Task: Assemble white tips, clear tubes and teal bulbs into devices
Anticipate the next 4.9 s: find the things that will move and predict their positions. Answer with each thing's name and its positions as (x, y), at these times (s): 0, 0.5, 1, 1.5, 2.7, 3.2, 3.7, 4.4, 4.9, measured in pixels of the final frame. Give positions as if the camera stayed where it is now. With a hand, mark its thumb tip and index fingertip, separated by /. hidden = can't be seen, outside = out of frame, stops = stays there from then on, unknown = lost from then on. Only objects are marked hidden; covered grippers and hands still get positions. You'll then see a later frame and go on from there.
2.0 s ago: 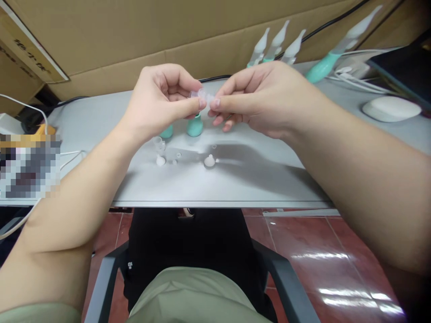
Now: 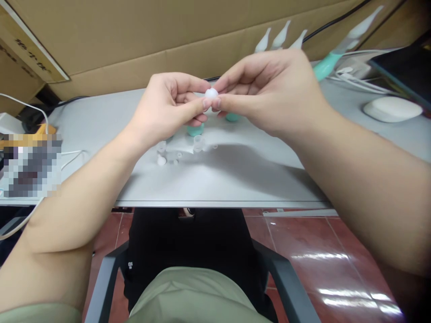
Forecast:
white pointed tip: (211, 96) (212, 96) (210, 89) (212, 89) (214, 94) (218, 97) (217, 95) (218, 129) hidden
left hand: (214, 105)/(205, 104) (221, 108)/(214, 103) (220, 99)/(212, 90) (210, 97)/(210, 79) (216, 103)/(211, 93) (233, 97)/(215, 96) (237, 99)/(217, 99) (218, 136)/(211, 136) (212, 144)/(213, 149)
right hand: (189, 109)/(213, 96) (186, 112)/(219, 93) (199, 100)/(212, 86) (204, 93)/(208, 94) (199, 104)/(226, 89) (205, 108)/(230, 92) (207, 112)/(223, 90) (215, 129)/(217, 122) (222, 151)/(216, 147)

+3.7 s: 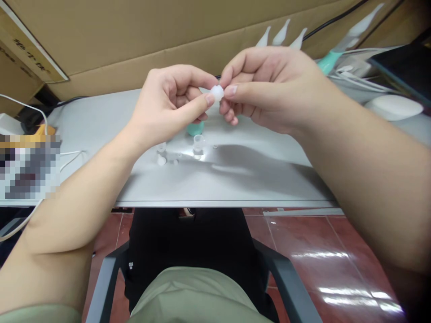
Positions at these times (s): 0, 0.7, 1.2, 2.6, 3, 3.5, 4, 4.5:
white pointed tip: (217, 94) (218, 128) hidden (207, 146) (207, 154) stops
teal bulb: (232, 116) (232, 116) (232, 116) (232, 116) (232, 116) (232, 116) (232, 116) (237, 108)
left hand: (237, 98)/(217, 98) (218, 135)/(211, 135) (212, 143)/(213, 149) (204, 147)/(214, 155) (208, 142)/(217, 151) (216, 128)/(217, 139) (216, 105)/(199, 123) (213, 95)/(197, 121)
right hand: (207, 111)/(223, 89) (215, 129)/(217, 121) (222, 150)/(217, 147) (214, 152)/(219, 151) (213, 151)/(223, 148) (230, 109)/(233, 112) (232, 108)/(236, 110) (238, 93)/(243, 94)

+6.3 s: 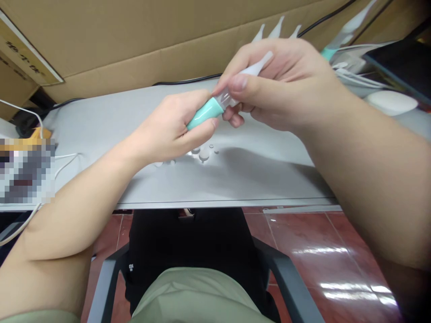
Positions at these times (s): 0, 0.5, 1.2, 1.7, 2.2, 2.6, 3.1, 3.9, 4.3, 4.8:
teal bulb: (204, 115) (209, 129) (208, 110) (229, 119) (232, 128) stops
clear plastic tube: (226, 97) (248, 87) (246, 110) (246, 117) (257, 108) (217, 113) (216, 112) (221, 121) (218, 125) (216, 129)
white pointed tip: (253, 68) (271, 56) (251, 81) (250, 97) (266, 82) (229, 96) (233, 91) (239, 104) (241, 103) (243, 118)
left hand: (212, 118)/(219, 122) (207, 131)/(205, 138) (223, 121)/(215, 74) (231, 112)/(207, 95) (220, 114)/(205, 108) (230, 124)/(219, 105) (230, 121)/(210, 116) (229, 135)/(213, 137) (223, 134)/(222, 135) (224, 139)/(216, 138)
right hand: (207, 101)/(227, 103) (223, 73)/(244, 82) (214, 105)/(225, 97) (234, 119)/(237, 110) (241, 107)/(241, 92) (203, 123)/(223, 99) (201, 113)/(228, 102) (234, 117)/(242, 110) (213, 120)/(243, 110) (220, 132)/(230, 130)

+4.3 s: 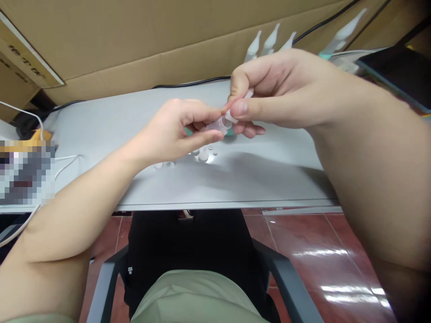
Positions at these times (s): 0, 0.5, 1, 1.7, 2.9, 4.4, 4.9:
clear plastic tube: (217, 127) (215, 131) (216, 131) (217, 137) (218, 128) (210, 111) (210, 109)
white pointed tip: (239, 106) (241, 120) (236, 137) (232, 151) (235, 155) stops
left hand: (222, 136)/(221, 137) (223, 141)/(216, 140) (226, 141)/(222, 138) (221, 147)/(219, 146) (227, 139)/(219, 135) (227, 113)/(210, 105) (235, 100)/(212, 104)
right hand: (212, 123)/(241, 113) (219, 134)/(229, 132) unknown

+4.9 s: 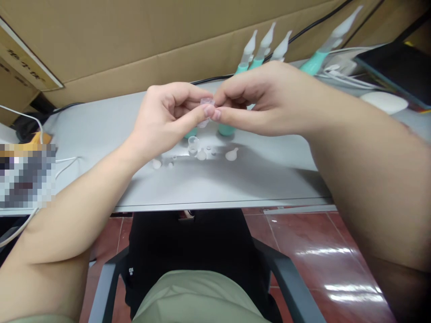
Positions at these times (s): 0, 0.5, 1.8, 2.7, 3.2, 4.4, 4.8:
clear plastic tube: (206, 109) (206, 111) (205, 116) (205, 118) (205, 118) (206, 113) (204, 111)
left hand: (230, 101)/(208, 105) (222, 102)/(203, 106) (230, 108)/(205, 111) (221, 117)/(205, 114) (223, 118)/(206, 113) (227, 112)/(203, 106) (225, 105)/(200, 99)
right hand: (209, 114)/(220, 122) (205, 112)/(222, 125) (213, 115)/(245, 124) (212, 117)/(245, 126) (214, 117)/(237, 129) (208, 109)/(215, 121) (206, 106)/(210, 119)

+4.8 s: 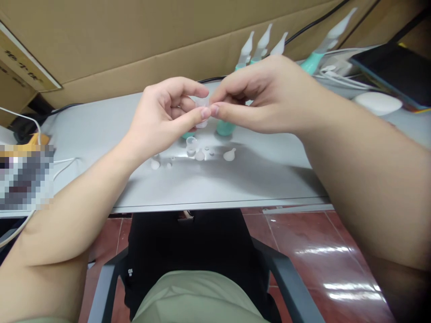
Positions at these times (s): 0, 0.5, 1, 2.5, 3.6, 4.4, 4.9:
clear plastic tube: (201, 112) (205, 113) (206, 116) (230, 140) stops
white pointed tip: (230, 155) (230, 155) (230, 155) (230, 155) (227, 154) (205, 98) (202, 96)
left hand: (221, 106)/(198, 100) (220, 110)/(195, 110) (221, 109)/(195, 109) (217, 128)/(205, 117) (208, 115)/(202, 105) (218, 105)/(210, 98) (199, 113)/(197, 98)
right hand: (203, 106)/(207, 120) (200, 115)/(207, 112) (198, 122)/(207, 109) (224, 141)/(228, 140) (227, 144)/(236, 148) (184, 113)/(220, 101) (182, 108)/(207, 99)

